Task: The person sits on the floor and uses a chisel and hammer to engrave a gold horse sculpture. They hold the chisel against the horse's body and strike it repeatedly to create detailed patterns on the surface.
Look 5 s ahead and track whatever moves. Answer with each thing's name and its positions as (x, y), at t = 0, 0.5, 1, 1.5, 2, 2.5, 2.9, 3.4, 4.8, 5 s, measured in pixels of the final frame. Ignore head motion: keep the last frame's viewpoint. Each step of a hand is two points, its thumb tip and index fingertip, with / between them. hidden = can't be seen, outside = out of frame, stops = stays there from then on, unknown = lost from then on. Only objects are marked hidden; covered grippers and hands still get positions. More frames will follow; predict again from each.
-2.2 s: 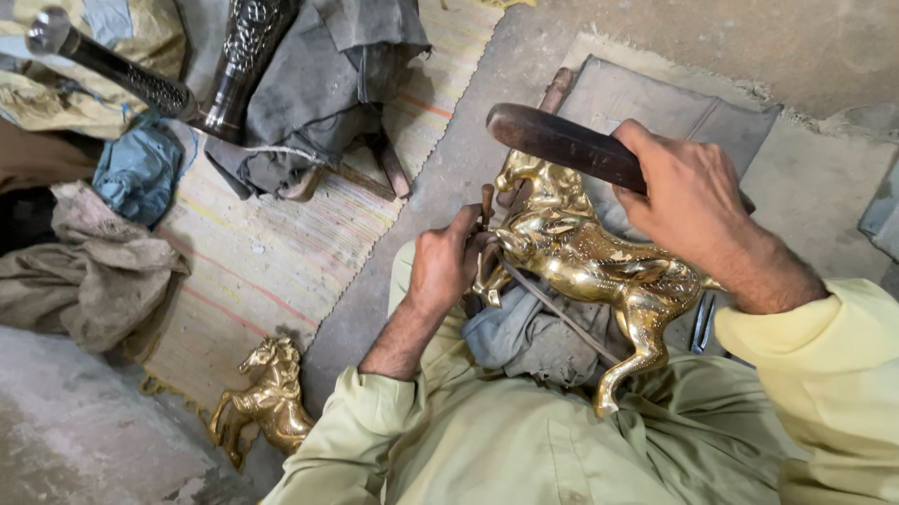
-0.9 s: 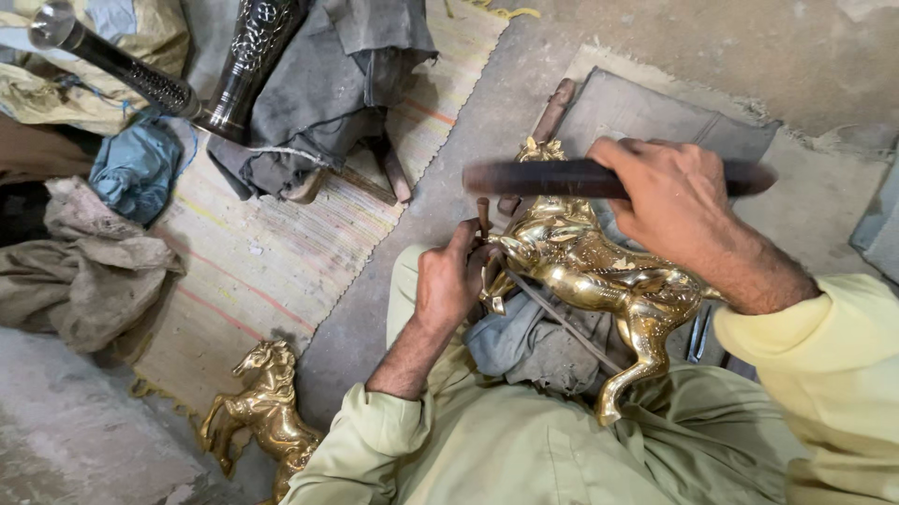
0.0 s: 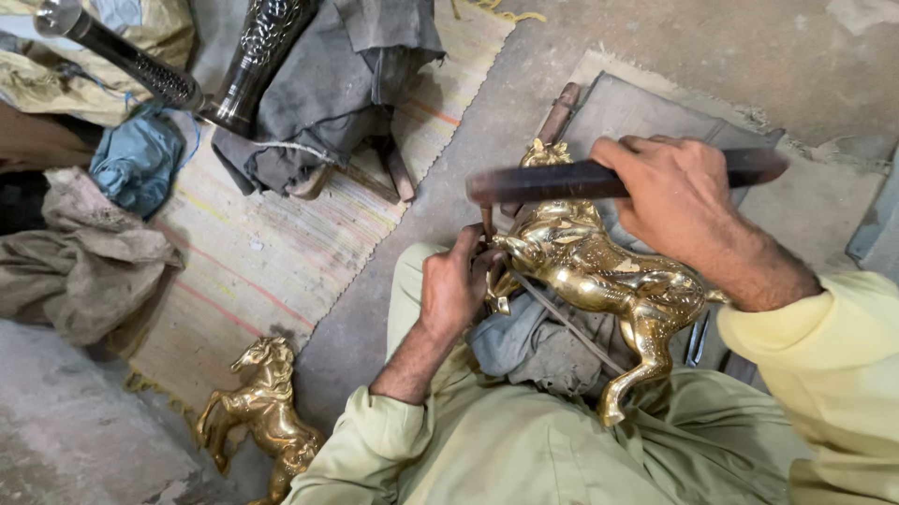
dark wooden mallet stick: (625, 177) (610, 170) (604, 169) (614, 207) (621, 223) (651, 188) (627, 175) (641, 187) (636, 135) (628, 145)
small metal chisel: (487, 226) (485, 226) (489, 225) (415, 216) (488, 219) (506, 229) (503, 232) (505, 231) (514, 231) (506, 234)
left hand: (496, 248)/(483, 232) (499, 250)/(484, 233) (498, 253)/(485, 234) (444, 245)/(431, 224) (503, 248)/(483, 232) (513, 251)/(497, 229) (514, 258)/(495, 237) (512, 262)/(495, 239) (517, 266)/(502, 236) (517, 262)/(502, 235)
right hand: (627, 191)/(604, 159) (614, 186)/(609, 157) (607, 194)/(602, 161) (620, 237)/(626, 200) (610, 262)/(612, 229) (645, 213)/(608, 161) (631, 196)/(614, 165) (636, 210)/(600, 168) (637, 176)/(647, 138) (630, 180)/(643, 148)

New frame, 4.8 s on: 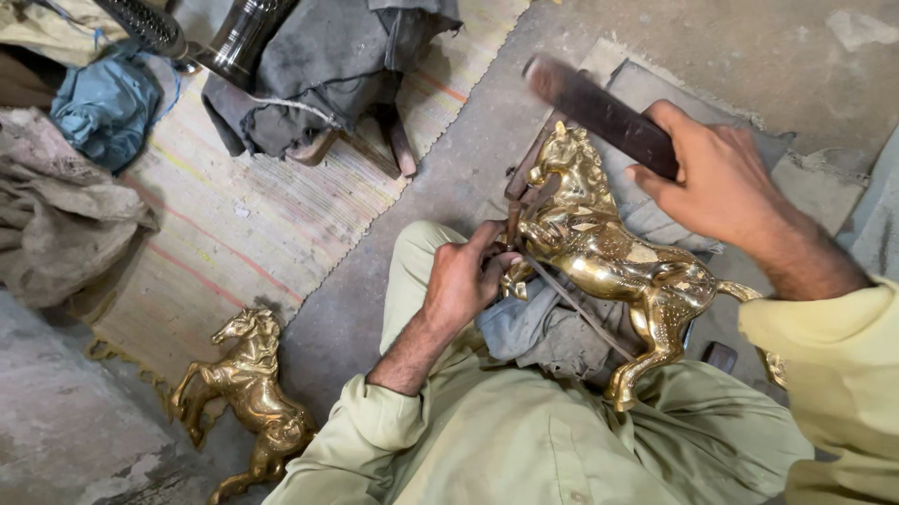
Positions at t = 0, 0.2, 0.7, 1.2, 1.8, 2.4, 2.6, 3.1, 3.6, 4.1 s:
dark wooden mallet stick: (639, 137) (632, 147) (649, 172) (637, 158) (654, 156) (655, 241) (661, 239) (712, 175) (699, 159) (688, 145)
small metal chisel: (513, 224) (505, 227) (504, 228) (509, 231) (519, 230) (464, 200) (509, 186) (531, 204) stops
gold horse sculpture: (615, 262) (615, 262) (615, 262) (615, 262) (615, 262) (618, 268) (619, 270) (633, 271) stops
left hand: (514, 259)/(501, 229) (514, 256)/(500, 228) (513, 257)/(501, 228) (512, 263)/(507, 232) (506, 265)/(514, 232) (487, 236)/(484, 207) (519, 222)/(522, 196) (525, 228)/(536, 203) stops
right hand: (637, 177)/(649, 141) (631, 181)/(645, 150) (655, 189)/(630, 163) (662, 177)/(654, 155) (673, 191)/(667, 159) (646, 293)/(655, 271) (648, 288)/(647, 260) (703, 197)/(683, 153) (691, 181)/(673, 138) (687, 159)/(681, 131)

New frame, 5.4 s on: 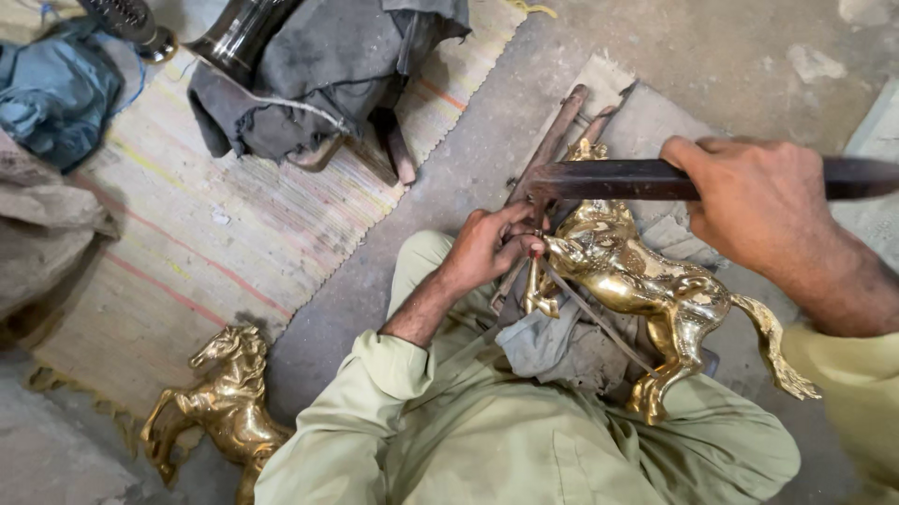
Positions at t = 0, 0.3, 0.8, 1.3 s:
dark wooden mallet stick: (714, 180) (699, 163) (692, 146) (693, 135)
left hand: (521, 236)/(538, 209) (528, 241)/(544, 213) (532, 245)/(548, 215) (537, 250)/(546, 223)
right hand: (711, 194)/(691, 165) (689, 180)/(686, 149) (702, 179)/(706, 149) (687, 178)/(705, 159)

